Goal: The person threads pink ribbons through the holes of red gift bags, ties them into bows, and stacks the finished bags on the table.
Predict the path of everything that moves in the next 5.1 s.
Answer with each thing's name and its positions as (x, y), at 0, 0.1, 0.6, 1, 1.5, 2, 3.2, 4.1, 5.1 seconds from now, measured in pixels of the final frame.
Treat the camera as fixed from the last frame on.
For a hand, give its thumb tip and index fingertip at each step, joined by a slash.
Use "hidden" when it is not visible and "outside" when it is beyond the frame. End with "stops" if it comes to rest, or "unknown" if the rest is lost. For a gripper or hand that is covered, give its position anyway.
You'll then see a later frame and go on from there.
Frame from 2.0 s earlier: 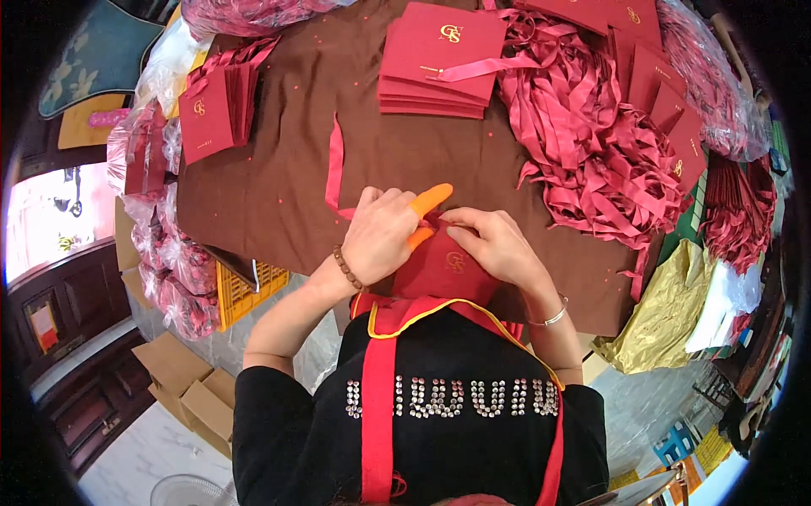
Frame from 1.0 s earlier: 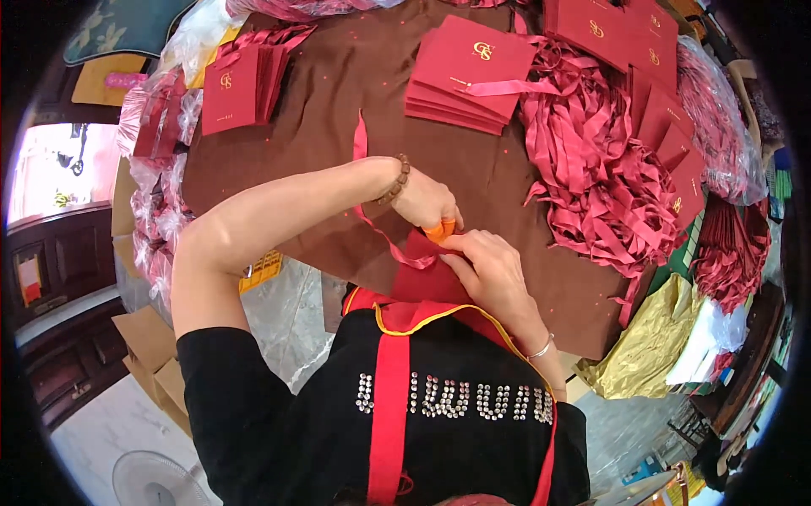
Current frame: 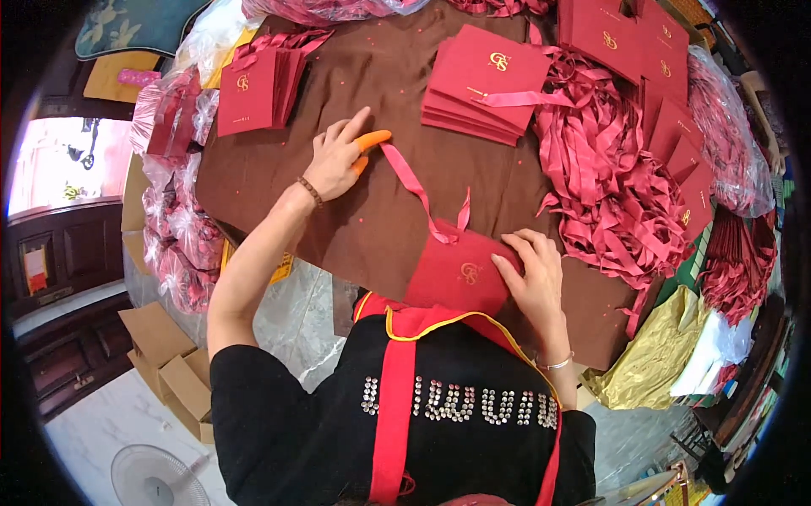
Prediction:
red gift bag with gold logo: (461, 272) (460, 272) (468, 276) (447, 269) (447, 267) (447, 269) (443, 268) (428, 272) (427, 270)
pink satin ribbon: (422, 196) (424, 198) (408, 225) (452, 224) (388, 221) (389, 218) (397, 215) (420, 264) (433, 257)
left hand: (360, 155)/(382, 138) (358, 155)/(368, 143) (288, 217)/(318, 200) (432, 237)/(442, 227) (451, 259)/(462, 245) (453, 260)/(459, 246) (462, 264)/(460, 258) (458, 235)/(458, 234) (469, 237)/(468, 233)
right hand: (500, 259)/(509, 238) (494, 265)/(502, 243) (509, 278)/(522, 256) (489, 271)/(491, 252) (478, 262)/(483, 255) (475, 259)/(477, 250) (481, 265)/(483, 254) (470, 264)/(474, 253) (470, 260)/(471, 254)

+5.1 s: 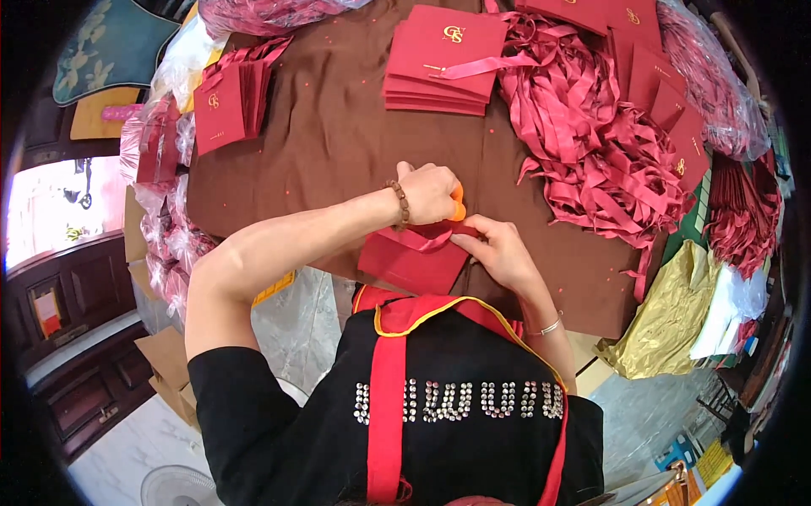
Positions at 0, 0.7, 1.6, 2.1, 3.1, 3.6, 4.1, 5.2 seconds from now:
red gift bag with gold logo: (416, 256) (401, 245) (446, 219) (446, 219) (446, 219) (446, 219) (446, 219) (438, 240)
pink satin ribbon: (418, 242) (439, 119) (447, 115) stops
pink satin ribbon: hidden hidden hidden hidden (446, 90) (531, 196) (334, 164) (323, 202)
left hand: (454, 216)/(452, 213) (454, 105)/(448, 114) (397, 166)/(394, 154) (540, 183)/(549, 167) (385, 133)/(415, 105) (552, 83)/(580, 79) (279, 172)/(301, 176) (398, 209)/(403, 200)
right hand: (457, 240)/(459, 233) (435, 259)/(447, 226) (523, 206)/(534, 195) (531, 213)/(525, 174) (682, 171)/(656, 145) (592, 193)/(568, 184) (271, 196)/(269, 198) (440, 198)/(442, 194)

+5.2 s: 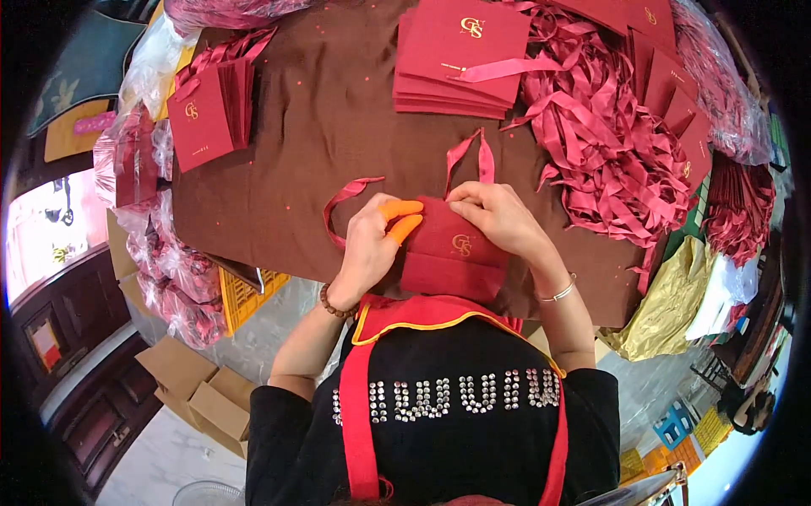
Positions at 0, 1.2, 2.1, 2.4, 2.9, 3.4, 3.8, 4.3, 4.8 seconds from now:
red gift bag with gold logo: (456, 250) (460, 254) (444, 264) (440, 265) (438, 267) (444, 260) (451, 254) stops
pink satin ribbon: (329, 218) (334, 224) (370, 266) (363, 260) (362, 258) (379, 247) (379, 246) (346, 232) (349, 237)
left hand: (412, 219)/(415, 208) (430, 232)/(434, 220) (437, 220)/(440, 212) (428, 216)/(431, 214) (437, 233)/(440, 233) (416, 150)/(406, 143) (371, 175)/(354, 172) (253, 194)/(258, 171) (296, 198)/(291, 176)
right hand: (456, 206)/(456, 200) (454, 214)/(451, 206) (441, 241)/(456, 227) (437, 242)/(447, 231) (442, 249)/(447, 247) (452, 231)/(452, 213) (500, 230)/(503, 212) (487, 243)/(490, 217) (493, 245)/(501, 229)

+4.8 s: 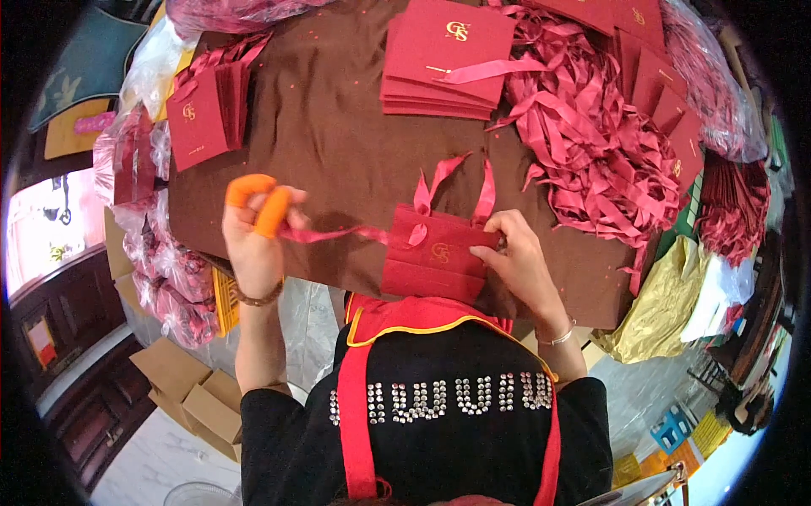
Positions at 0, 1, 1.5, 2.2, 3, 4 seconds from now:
red gift bag with gold logo: (437, 254) (439, 256) (440, 258) (442, 261) (427, 266) (420, 260)
pink satin ribbon: (332, 234) (368, 253) (367, 254) (362, 259) (385, 276) (422, 286)
left hand: (283, 196)/(279, 175) (442, 240)/(448, 231) (446, 240)/(449, 234) (446, 248)/(447, 237) (453, 234)/(445, 232) (449, 185)/(443, 185)
right hand: (480, 245)/(487, 229) (465, 241)/(464, 232) (464, 244)/(466, 233) (465, 250)/(468, 236) (452, 250)/(463, 246) (459, 251)/(462, 236)

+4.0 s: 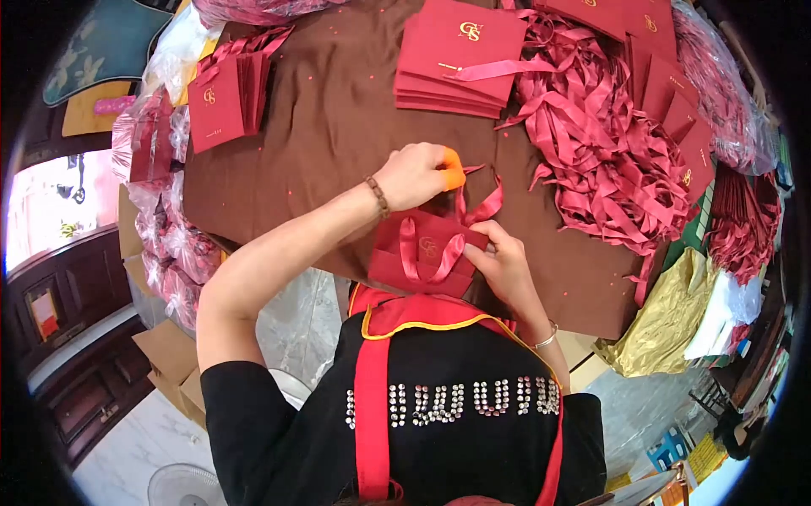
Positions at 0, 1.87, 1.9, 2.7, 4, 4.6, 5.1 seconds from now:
red gift bag with gold logo: (424, 254) (403, 256) (403, 255) (423, 225) (209, 94) (200, 92) (200, 92)
pink satin ribbon: (482, 167) (482, 167) (482, 167) (464, 162) (239, 47) hidden hidden
pink satin ribbon: (424, 280) (445, 155) (444, 155) (450, 146) (213, 57) (197, 67) (197, 67)
red gift bag with gold logo: (463, 46) (463, 46) (463, 46) (463, 46) (463, 46) (452, 50) (469, 198)
left hand: (456, 181)/(451, 181) (470, 153)/(460, 163) (467, 140)/(459, 151) (406, 221)/(411, 178) (242, 85)/(220, 77) (431, 63)/(396, 41) (413, 195)/(401, 160)
right hand: (464, 248)/(468, 234) (440, 259)/(453, 230) (439, 259)/(452, 230) (470, 207)/(493, 178) (457, 224)/(458, 205) (466, 243)/(466, 222) (513, 209)/(544, 176)

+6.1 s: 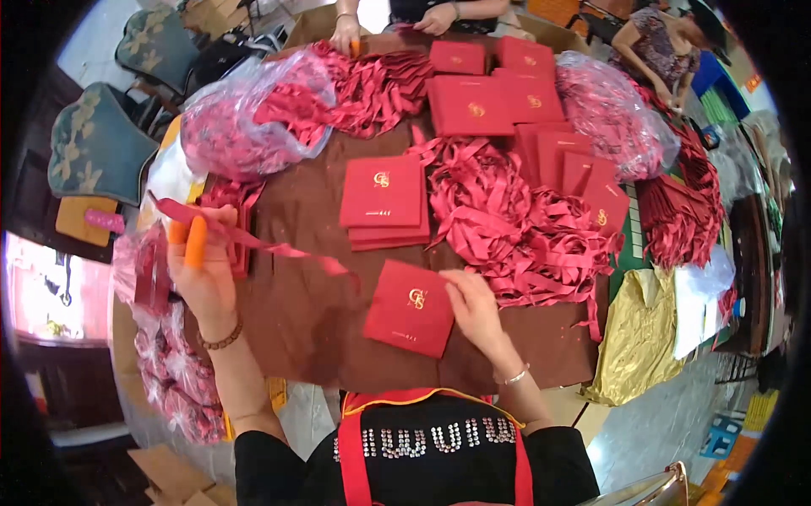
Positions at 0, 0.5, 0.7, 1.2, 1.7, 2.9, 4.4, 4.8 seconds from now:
red gift bag with gold logo: (412, 307) (407, 307) (403, 314) (407, 338) (408, 340) (402, 360) (403, 357) (411, 355)
pink satin ribbon: (253, 242) (301, 289) (306, 288) (316, 293) (320, 295) (320, 288) (354, 346) (360, 346)
left hand: (200, 227)/(192, 202) (368, 287)/(369, 280) (375, 294)/(375, 288) (388, 314)/(387, 309) (391, 314)/(390, 309) (394, 325)/(393, 317) (369, 268)/(373, 259) (340, 325)/(330, 310)
right hand: (449, 288)/(447, 273) (413, 291)/(424, 263) (411, 299)/(418, 274) (413, 314)/(405, 304) (411, 316)/(403, 307) (409, 332)/(403, 319) (412, 337)/(409, 319) (448, 348)/(450, 325)

